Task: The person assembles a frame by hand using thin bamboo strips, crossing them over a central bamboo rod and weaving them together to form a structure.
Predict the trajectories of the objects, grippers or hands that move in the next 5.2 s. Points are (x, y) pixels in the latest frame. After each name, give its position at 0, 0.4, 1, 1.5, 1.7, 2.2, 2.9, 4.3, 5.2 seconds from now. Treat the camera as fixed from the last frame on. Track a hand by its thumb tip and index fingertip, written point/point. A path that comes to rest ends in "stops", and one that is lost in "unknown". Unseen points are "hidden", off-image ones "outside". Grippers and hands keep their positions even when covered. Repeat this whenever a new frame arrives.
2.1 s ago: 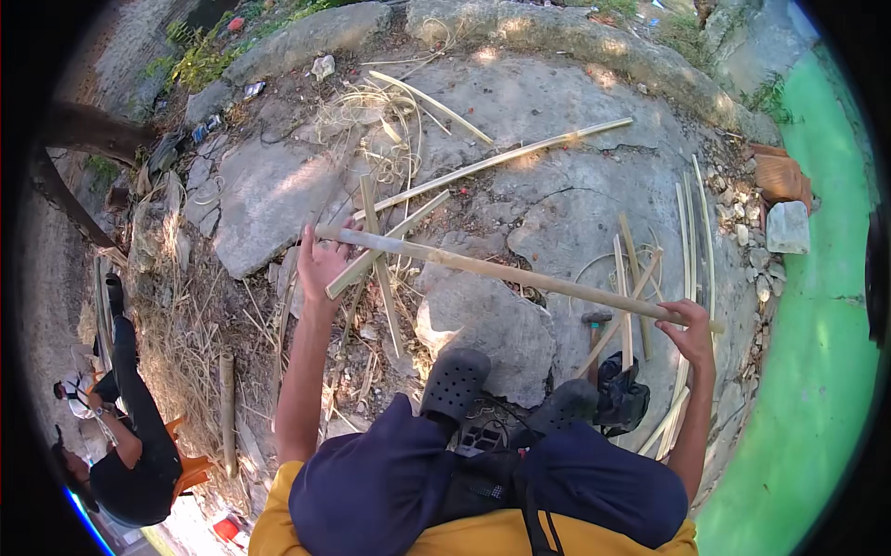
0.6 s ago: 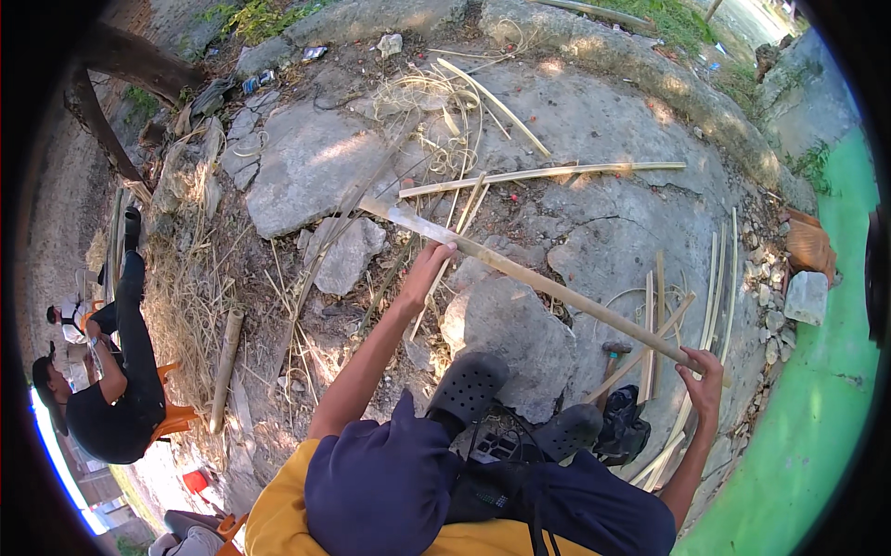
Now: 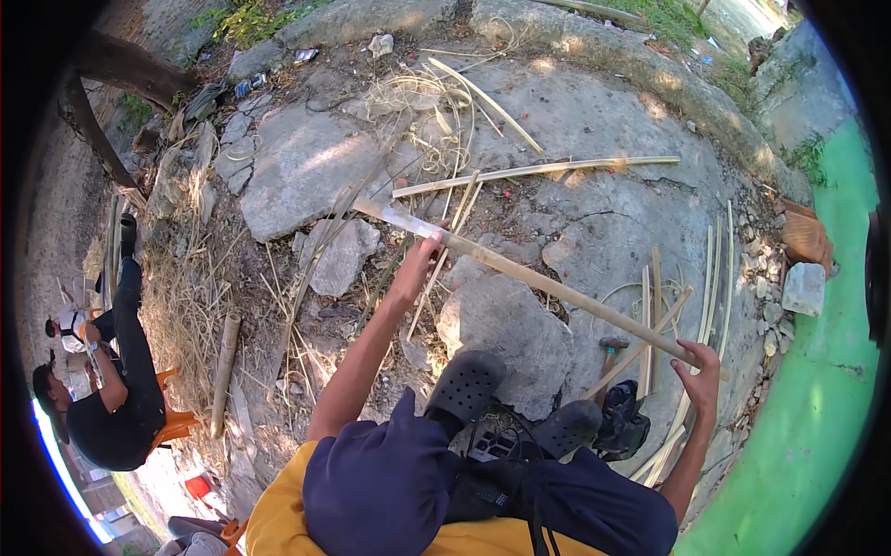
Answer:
long wide bamboo slat: (540, 282) (540, 282) (539, 281) (541, 282) (540, 282) (537, 282) (564, 294) (545, 284) (540, 284)
X-shaped crossed bamboo strips: (440, 247) (438, 248) (438, 247) (439, 247) (439, 247) (436, 247) (434, 245) (418, 237) (396, 235)
left hand: (433, 227)/(449, 227) (432, 227)/(447, 223) (432, 224)/(447, 226) (434, 224)/(450, 225) (433, 224)/(452, 225) (429, 224)/(450, 225) (431, 224)/(447, 219) (414, 213)/(434, 218) (390, 214)/(410, 219)
right hand: (676, 363)/(683, 340) (675, 360)/(681, 338) (672, 360)/(680, 338) (671, 359)/(679, 337) (672, 360)/(679, 337) (669, 359)/(676, 336) (679, 355)/(691, 335) (638, 341)/(644, 318) (663, 345)/(662, 328)

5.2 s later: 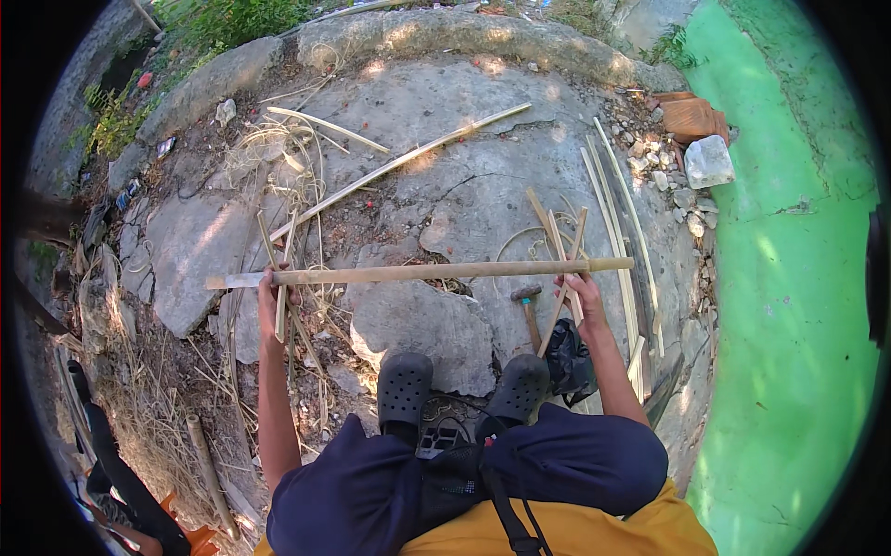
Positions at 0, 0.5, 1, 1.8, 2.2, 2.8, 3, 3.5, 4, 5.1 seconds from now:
long wide bamboo slat: (420, 271) (417, 281) (418, 293) (420, 298) (418, 298) (417, 297) (406, 294) (377, 236) (367, 196) (361, 195)
X-shaped crossed bamboo strips: (281, 282) (279, 292) (281, 308) (282, 313) (278, 317) (275, 316) (268, 313) (242, 265) (252, 236) (252, 237)
X-shaped crossed bamboo strips: (568, 275) (569, 283) (566, 287) (564, 289) (563, 288) (568, 285) (558, 279) (542, 235) (506, 193) (503, 188)
left hand: (268, 266)/(288, 263) (262, 278)/(283, 273) (263, 295)/(285, 289) (262, 303)/(283, 294) (258, 302)/(282, 295) (252, 301)/(276, 294) (245, 299)/(268, 292) (218, 245)/(243, 242) (237, 214)/(256, 216) (241, 213)/(260, 219)
right hand: (570, 273)/(566, 259) (572, 279)/(568, 262) (566, 285)/(564, 266) (564, 285)/(562, 269) (563, 290)/(562, 268) (570, 289)/(566, 264) (560, 286)/(553, 262) (545, 230)/(536, 214) (504, 181)/(499, 185) (508, 177)/(502, 181)

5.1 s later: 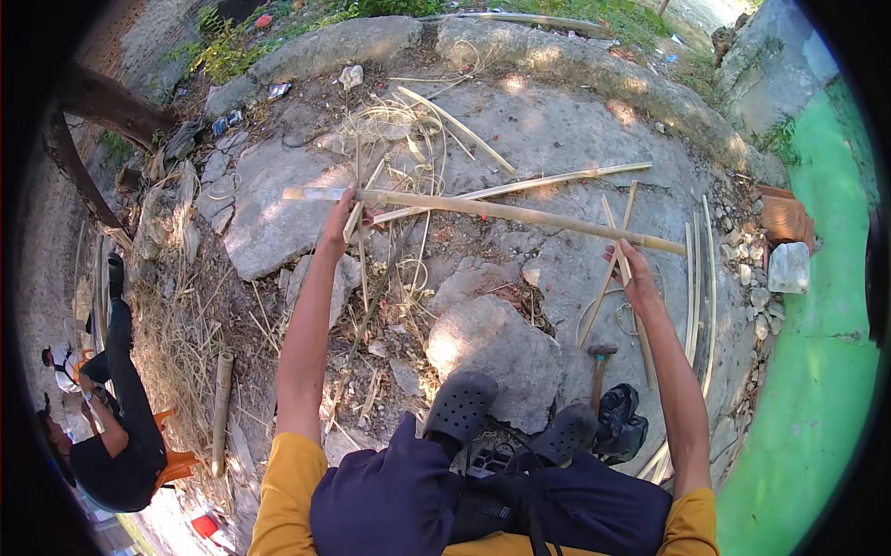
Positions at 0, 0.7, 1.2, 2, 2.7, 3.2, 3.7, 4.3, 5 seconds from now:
left hand: (354, 183)/(370, 195) (349, 183)/(364, 185) (348, 183)/(364, 184) (337, 194)/(359, 199) (354, 216)/(355, 199) (372, 245)/(355, 226) (371, 242)/(378, 239) stops

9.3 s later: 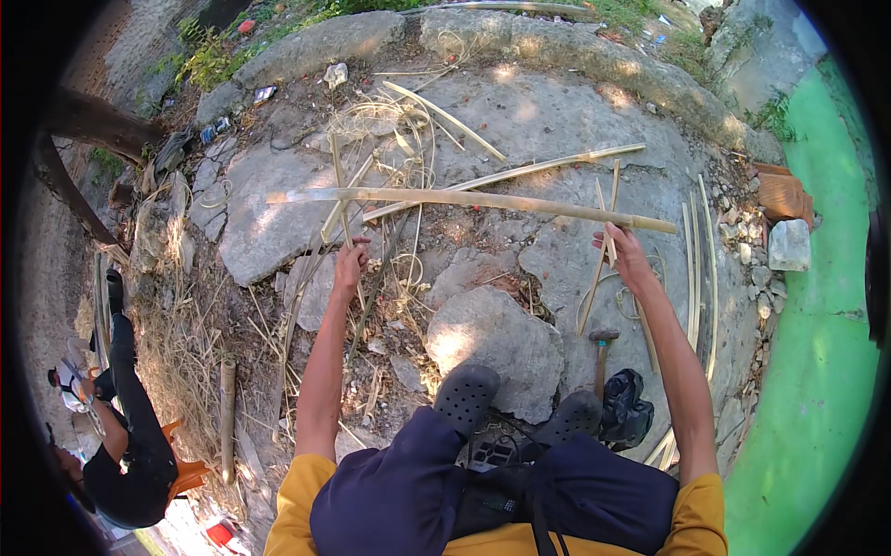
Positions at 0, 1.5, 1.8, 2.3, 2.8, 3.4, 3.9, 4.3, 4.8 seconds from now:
X-shaped crossed bamboo strips: (608, 231) (609, 233) (605, 232) (614, 233) (619, 234) (631, 241) stops
left hand: (361, 242)/(368, 238) (361, 226)/(349, 213) (358, 221)/(338, 200) (355, 218)/(343, 196) (349, 216)/(335, 191) (349, 216)/(340, 192) (354, 214)/(344, 193) stops
right hand: (611, 220)/(603, 222) (617, 220)/(607, 221) (621, 223)/(615, 222) (615, 223)/(612, 222) (616, 224)/(617, 221) (630, 231)/(626, 229) (634, 229)/(628, 228) (636, 227)/(629, 227) (640, 225)/(631, 229)

